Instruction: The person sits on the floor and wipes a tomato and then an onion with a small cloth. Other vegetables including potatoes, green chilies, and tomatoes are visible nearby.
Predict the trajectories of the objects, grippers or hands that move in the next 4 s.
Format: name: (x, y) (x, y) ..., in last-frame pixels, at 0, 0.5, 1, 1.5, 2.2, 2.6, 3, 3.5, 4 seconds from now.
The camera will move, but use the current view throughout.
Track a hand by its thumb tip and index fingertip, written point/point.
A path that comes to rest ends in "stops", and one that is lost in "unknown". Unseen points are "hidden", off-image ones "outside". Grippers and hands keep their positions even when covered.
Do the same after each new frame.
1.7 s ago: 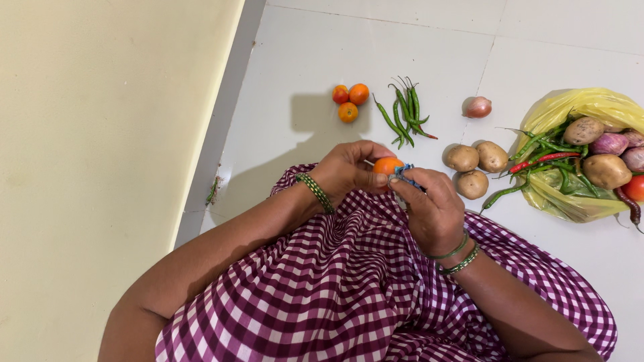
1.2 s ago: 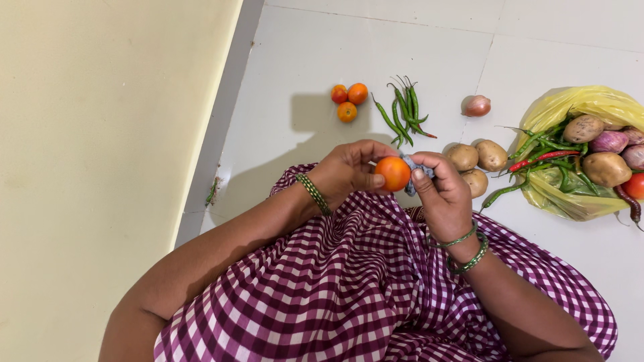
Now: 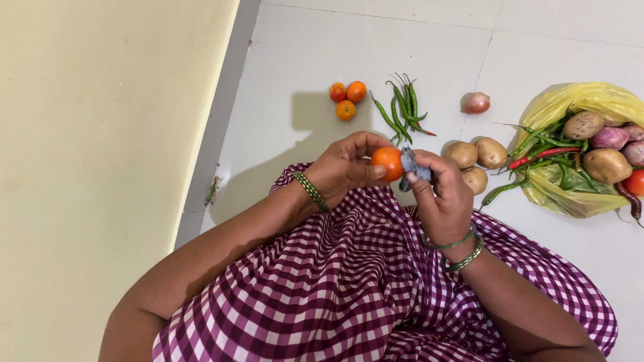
orange-red tomato: (387, 164) (389, 181) (384, 165) (389, 181) (384, 171) (390, 171) (381, 159) (387, 179) (384, 160)
small blue-grey cloth: (413, 167) (404, 170) (405, 165) (403, 168) (400, 171) (410, 168) (399, 166) (405, 165) (407, 167)
left hand: (384, 170)/(390, 148) (383, 190)/(391, 165) (383, 169)/(389, 148) (382, 188)/(390, 165) (383, 175)/(386, 159) (383, 176)/(389, 155) (383, 168)/(381, 145) (381, 188)/(387, 163) (382, 168)/(385, 145)
right hand: (413, 174)/(419, 159) (407, 177)/(405, 165) (398, 177)/(400, 162) (411, 174)/(408, 163) (394, 185)/(397, 179) (413, 171)/(410, 154) (391, 185)/(399, 163) (409, 174)/(404, 159) (398, 180)/(410, 162)

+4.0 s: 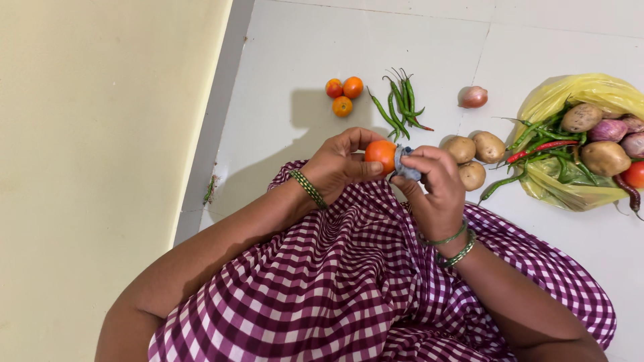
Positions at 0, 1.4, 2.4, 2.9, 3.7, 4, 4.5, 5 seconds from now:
orange-red tomato: (381, 157) (383, 174) (381, 174) (380, 155) (386, 166) (385, 157) (381, 160) (395, 163)
left hand: (380, 165)/(382, 142) (377, 183)/(388, 158) (376, 185)/(386, 159) (378, 165)/(379, 142) (376, 178)/(386, 151) (379, 167)/(382, 142) (379, 173)/(380, 151) (386, 175)/(394, 146)
right hand: (396, 177)/(407, 159) (404, 172)/(406, 158) (402, 171)/(400, 159) (398, 173)/(405, 158) (407, 165)/(403, 155) (401, 172)/(402, 158) (396, 177)/(399, 164) (415, 162)/(408, 153)

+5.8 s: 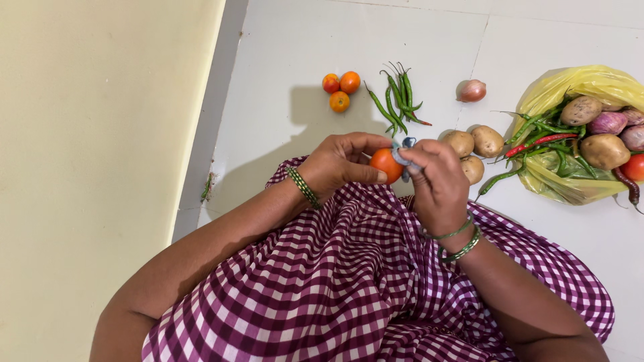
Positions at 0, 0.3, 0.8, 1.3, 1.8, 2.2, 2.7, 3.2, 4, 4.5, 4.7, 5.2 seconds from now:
orange-red tomato: (386, 165) (388, 156) (380, 159) (386, 158) (377, 156) (380, 169) (374, 152) (381, 165) (379, 170) (376, 153) (378, 160) (383, 161)
small blue-grey cloth: (404, 157) (412, 158) (398, 163) (411, 159) (393, 163) (400, 160) (392, 169) (406, 159) (399, 159) (399, 162) (393, 164) (408, 163)
left hand: (381, 177)/(392, 145) (379, 168)/(391, 131) (381, 169)/(386, 145) (380, 169)/(388, 136) (376, 169)/(384, 140) (373, 185)/(391, 142) (372, 164)/(380, 133) (375, 181)/(390, 147) (375, 181)/(387, 153) (375, 164)/(380, 134) (373, 173)/(380, 145) (375, 171)/(388, 141)
right hand: (408, 162)/(405, 150) (413, 158)/(409, 147) (394, 173)/(398, 159) (411, 159)/(407, 151) (392, 175)/(393, 163) (403, 162)/(397, 152) (392, 173)/(399, 163) (408, 163)/(406, 154) (403, 166)/(401, 156) (395, 170)/(404, 156) (391, 176)/(393, 165) (408, 162)/(404, 151)

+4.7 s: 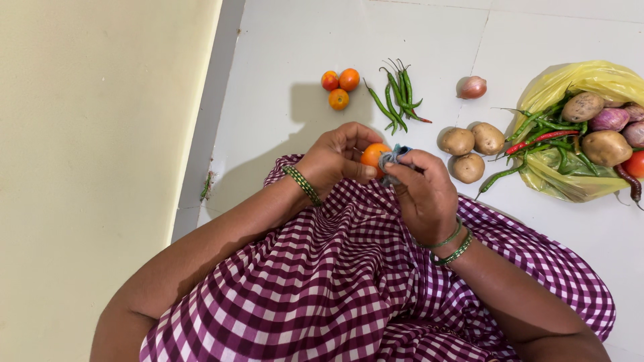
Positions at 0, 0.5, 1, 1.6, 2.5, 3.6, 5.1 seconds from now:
small blue-grey cloth: (391, 163) (407, 162) (388, 162) (404, 158) (398, 161) (395, 164) (392, 164)
left hand: (372, 172)/(379, 144) (373, 170)/(386, 139) (371, 170)/(380, 141) (373, 160)/(378, 134) (371, 159)/(377, 135) (366, 158)/(372, 137) (372, 170)/(383, 151)
right hand: (390, 175)/(391, 164) (407, 160)/(403, 149) (388, 171)/(389, 159) (402, 161)/(401, 147) (397, 164)/(396, 151) (394, 167)/(395, 154) (396, 171)/(391, 159)

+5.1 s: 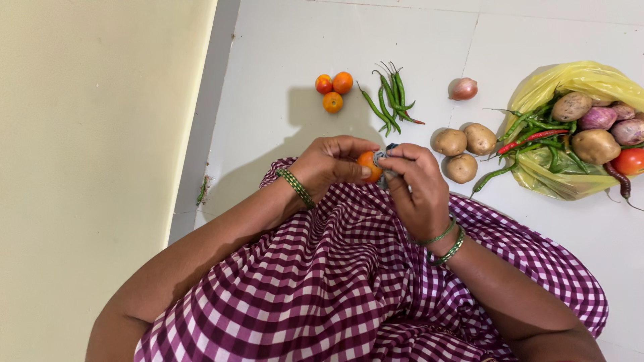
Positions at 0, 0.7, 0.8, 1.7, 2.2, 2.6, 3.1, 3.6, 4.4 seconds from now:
orange-red tomato: (370, 166) (371, 156) (368, 160) (366, 160) (370, 166) (360, 173) (358, 175) (350, 176) (340, 173)
small blue-grey cloth: (384, 164) (391, 162) (382, 165) (380, 167) (395, 165) (370, 177) (379, 177) (357, 178) (350, 182)
left hand: (366, 171)/(376, 151) (368, 166)/(374, 141) (368, 171)/(375, 146) (364, 170)/(370, 148) (364, 171)/(373, 149) (356, 175)/(363, 161) (350, 178)/(356, 162) (347, 182)/(350, 165) (341, 176)/(337, 161)
right hand: (389, 171)/(384, 159) (389, 164)/(391, 150) (383, 173)/(382, 161) (381, 174)/(381, 162) (394, 164)/(388, 152) (373, 184)/(371, 174) (379, 179)/(377, 169) (363, 182)/(355, 173) (338, 194)/(340, 160)

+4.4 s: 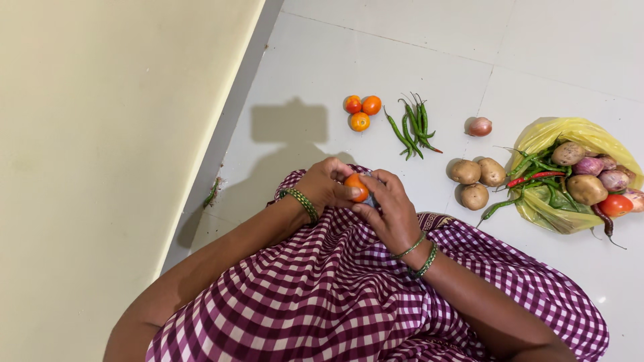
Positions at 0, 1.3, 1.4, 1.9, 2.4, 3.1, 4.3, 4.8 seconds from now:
orange-red tomato: (356, 187) (379, 125) stops
small blue-grey cloth: (369, 197) (402, 129) (416, 136) (574, 168) (597, 180) (606, 173) (446, 179) (438, 186)
purple onion: (588, 167) (588, 167) (588, 167) (588, 167) (588, 167) (619, 169) (440, 196) (443, 198)
left hand: (358, 190)/(353, 175) (344, 173)/(345, 164) (346, 169)/(345, 159) (348, 139)/(353, 125) (497, 170)/(526, 111) (445, 203)/(448, 181) (435, 210)/(435, 184) (432, 212)/(432, 190)
right hand: (356, 208)/(362, 175) (393, 136)/(403, 117) (405, 143)/(412, 128) (572, 161)/(576, 156) (595, 178)/(601, 172) (597, 170)/(618, 165) (456, 178)/(448, 161) (453, 197)/(447, 182)

